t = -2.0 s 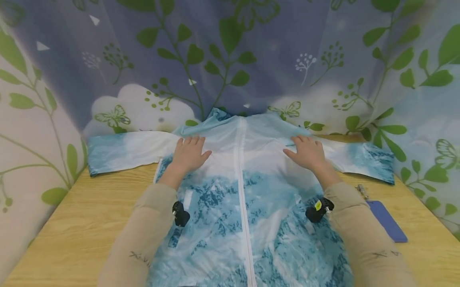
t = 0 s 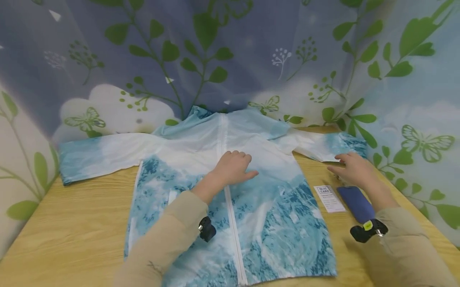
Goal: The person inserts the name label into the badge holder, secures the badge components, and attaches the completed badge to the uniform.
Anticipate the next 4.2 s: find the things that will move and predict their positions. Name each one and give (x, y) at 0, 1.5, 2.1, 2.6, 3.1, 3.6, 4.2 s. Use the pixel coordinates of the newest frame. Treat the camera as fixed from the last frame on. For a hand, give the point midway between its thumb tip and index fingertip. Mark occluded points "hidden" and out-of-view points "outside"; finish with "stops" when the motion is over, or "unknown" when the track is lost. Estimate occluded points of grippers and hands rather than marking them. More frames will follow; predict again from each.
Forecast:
metal badge clip: (335, 176) (335, 176) (335, 176) (335, 176) (343, 180) (343, 183) (345, 176)
left hand: (251, 168) (293, 185) (308, 188) (318, 193) (324, 197) (329, 195) (325, 186)
right hand: (325, 162) (347, 183) (346, 188) (346, 190) (349, 192) (349, 188) (347, 174)

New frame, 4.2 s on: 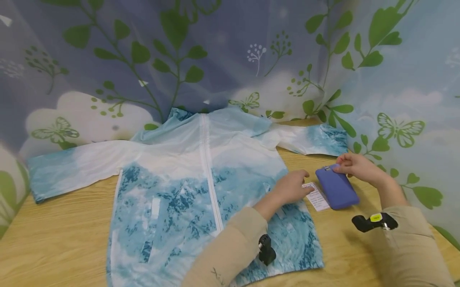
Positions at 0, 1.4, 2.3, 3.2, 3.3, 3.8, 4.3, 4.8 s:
blue badge holder: (336, 187) (302, 170) (290, 168) (267, 166) (264, 165) (247, 163) (233, 168) (223, 168)
left hand: (308, 180) (287, 161) (276, 158) (258, 151) (255, 151) (240, 150) (229, 149) (219, 148)
right hand: (329, 165) (302, 150) (290, 150) (268, 149) (265, 148) (249, 147) (234, 148) (223, 149)

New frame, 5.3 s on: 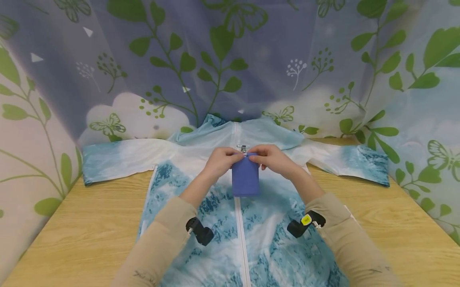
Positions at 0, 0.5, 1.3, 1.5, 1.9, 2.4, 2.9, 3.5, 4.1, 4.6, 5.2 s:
blue badge holder: (245, 175) (242, 175) (239, 174) (238, 172) (235, 172) (236, 178) (231, 182) (235, 165) (235, 168) stops
metal badge clip: (243, 149) (240, 147) (238, 143) (238, 141) (242, 144) (244, 154) (245, 166) (245, 155) hidden hidden hidden
left hand: (243, 155) (240, 153) (239, 156) (239, 154) (239, 157) (239, 160) (239, 165) (236, 150) (241, 151) (239, 152) (236, 151)
right hand: (247, 155) (242, 154) (241, 154) (243, 149) (246, 143) (242, 150) (246, 163) (245, 154) (240, 150) (239, 153) (238, 154)

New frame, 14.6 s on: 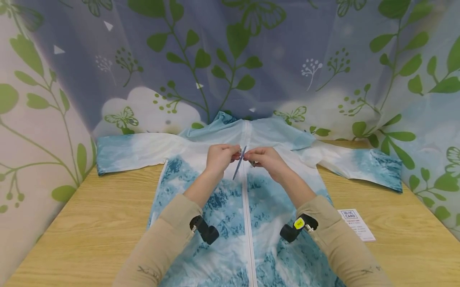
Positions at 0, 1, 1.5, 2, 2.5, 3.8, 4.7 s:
metal badge clip: (254, 163) (253, 165) (253, 166) (257, 166) (257, 168) (265, 170) (269, 170)
left hand: (240, 147) (238, 152) (237, 150) (241, 151) (241, 152) (222, 161) (219, 157)
right hand: (244, 155) (244, 157) (243, 157) (243, 157) (246, 159) (254, 162) (258, 164)

